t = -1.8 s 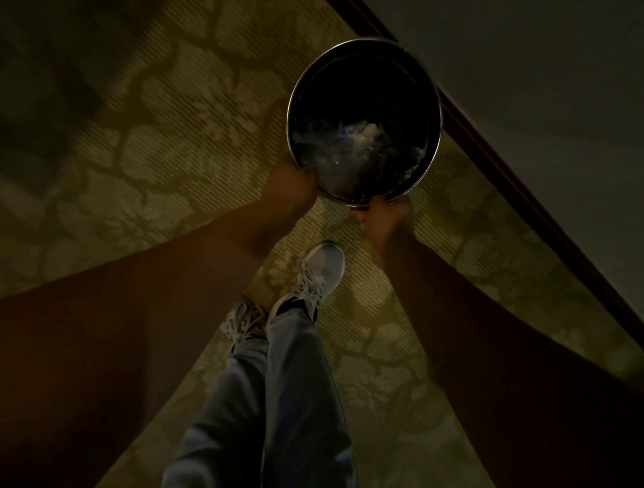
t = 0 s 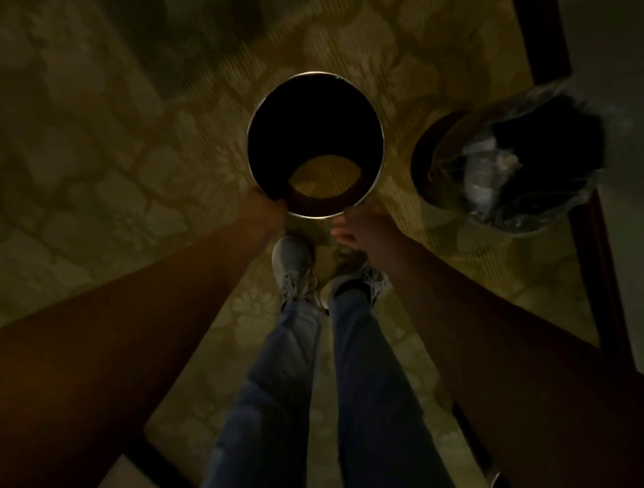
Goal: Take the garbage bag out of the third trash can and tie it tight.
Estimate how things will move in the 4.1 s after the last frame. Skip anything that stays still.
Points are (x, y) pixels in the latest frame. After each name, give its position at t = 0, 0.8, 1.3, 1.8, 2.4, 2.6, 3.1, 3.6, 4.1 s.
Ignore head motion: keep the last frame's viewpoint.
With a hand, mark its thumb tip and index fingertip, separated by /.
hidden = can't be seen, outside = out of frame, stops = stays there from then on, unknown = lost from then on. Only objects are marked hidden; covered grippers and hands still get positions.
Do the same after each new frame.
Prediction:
clear plastic garbage bag with a bottle inside: (518, 163) (527, 167) (524, 176) (618, 182) outside hidden hidden hidden hidden
left hand: (285, 202)/(277, 201) (504, 156)/(466, 154) (480, 158)/(462, 168) (636, 178)/(605, 191) outside unknown
right hand: (350, 212)/(347, 208) (561, 174)/(591, 184) (575, 201)/(574, 199) outside/(635, 171) outside unknown

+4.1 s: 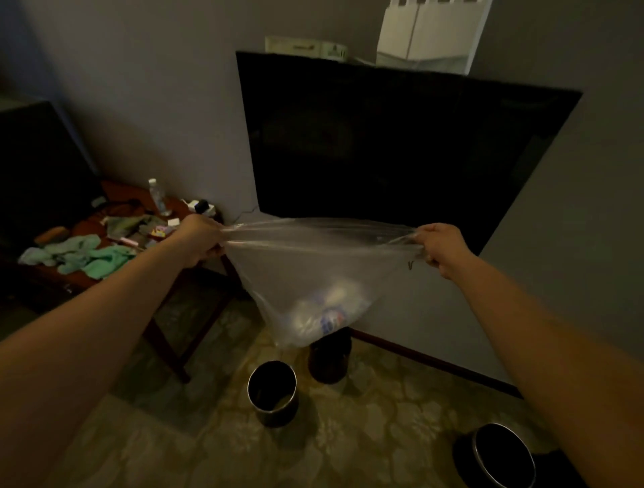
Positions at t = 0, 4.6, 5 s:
clear plastic garbage bag with a bottle inside: (314, 282) (359, 199) (335, 209)
left hand: (228, 236)/(229, 234) (394, 165)/(385, 163) (364, 160)/(355, 174)
right hand: (419, 235)/(415, 235) (368, 97)/(359, 95) (351, 149)/(344, 165)

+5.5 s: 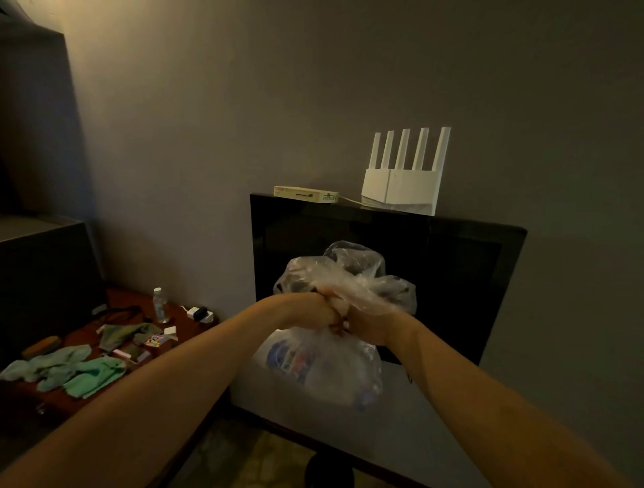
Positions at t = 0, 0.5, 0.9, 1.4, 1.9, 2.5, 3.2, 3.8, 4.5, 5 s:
clear plastic garbage bag with a bottle inside: (330, 350) (307, 354) (317, 338) (286, 288) (354, 301) (395, 285) (375, 300) (358, 375) (357, 350) (350, 337)
left hand: (342, 322)/(347, 323) (325, 323)/(322, 317) (342, 310)/(333, 308) (338, 301)/(335, 284) (355, 318)/(385, 263) (342, 299)/(350, 268) (328, 331)/(333, 298) (349, 336)/(347, 338) (365, 289)/(365, 312) (358, 285)/(369, 298)
right hand: (331, 290)/(321, 295) (390, 229)/(370, 241) (345, 236)/(341, 256) (351, 292)/(351, 301) (315, 337)/(325, 343) unknown

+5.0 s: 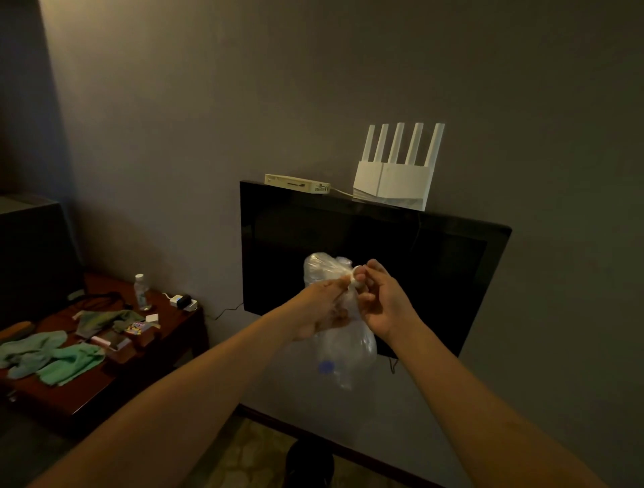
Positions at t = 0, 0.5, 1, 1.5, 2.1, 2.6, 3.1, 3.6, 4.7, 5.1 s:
clear plastic garbage bag with a bottle inside: (340, 327) (335, 339) (333, 333) (351, 326) (332, 317) (325, 323) (345, 322) (388, 350) outside hidden
left hand: (350, 276)/(360, 289) (342, 273)/(336, 270) (331, 273)/(337, 278) (333, 266)/(339, 268) (330, 259)/(341, 258) (330, 252)/(335, 254) (339, 255)/(343, 256) (359, 265)/(360, 274) outside unknown
right hand: (365, 268)/(365, 264) (341, 292)/(337, 276) (336, 282)/(332, 267) (334, 268)/(337, 245) (336, 255)/(338, 244) (345, 266)/(340, 251) (322, 279)/(333, 278) (370, 324)/(379, 308) outside unknown

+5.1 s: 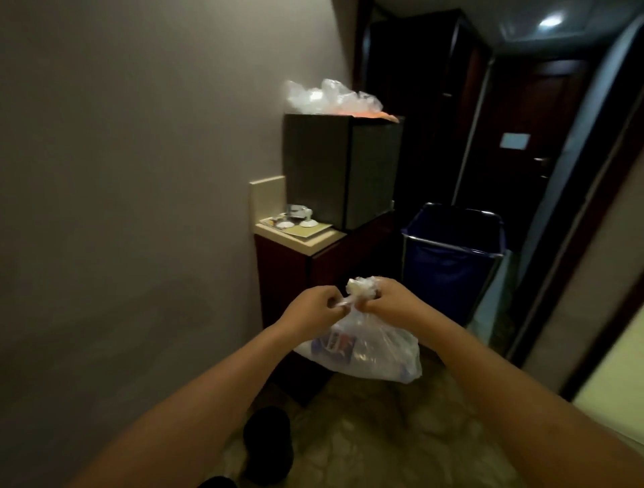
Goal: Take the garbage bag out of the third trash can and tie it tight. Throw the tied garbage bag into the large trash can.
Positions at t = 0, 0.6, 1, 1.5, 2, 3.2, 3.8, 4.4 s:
clear plastic garbage bag with a bottle inside: (360, 342) (441, 273) (456, 256) (472, 233) (481, 230) (473, 227) hidden hidden
left hand: (350, 307)/(344, 313) (440, 253)/(434, 256) (457, 236)/(451, 238) (473, 219)/(468, 222) (478, 215)/(472, 217) (489, 221)/(490, 223) (546, 240)/(546, 243) (560, 321)/(559, 328)
right hand: (355, 306)/(350, 289) (447, 250)/(447, 249) (464, 234)/(464, 234) (479, 218)/(477, 216) (483, 215)/(480, 214) (496, 224)/(497, 225) (541, 247)/(545, 248) (549, 328)/(558, 335)

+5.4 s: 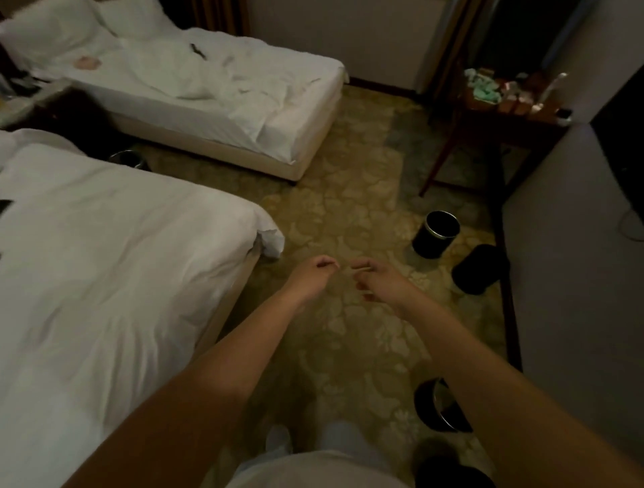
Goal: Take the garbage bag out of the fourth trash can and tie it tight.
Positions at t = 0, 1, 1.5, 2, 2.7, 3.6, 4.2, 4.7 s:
left hand: (338, 263)/(344, 266) (336, 138)/(337, 141) (274, 89)/(277, 92) (232, 72)/(234, 75) (185, 40)/(187, 38) (84, 25)/(87, 26) (48, 48)/(50, 50) (81, 68)/(81, 68)
right hand: (356, 274)/(350, 269) (349, 144)/(345, 145) (287, 94)/(284, 93) (240, 71)/(239, 73) (190, 38)/(188, 40) (97, 24)/(97, 29) (53, 42)/(54, 48) (70, 61)/(72, 65)

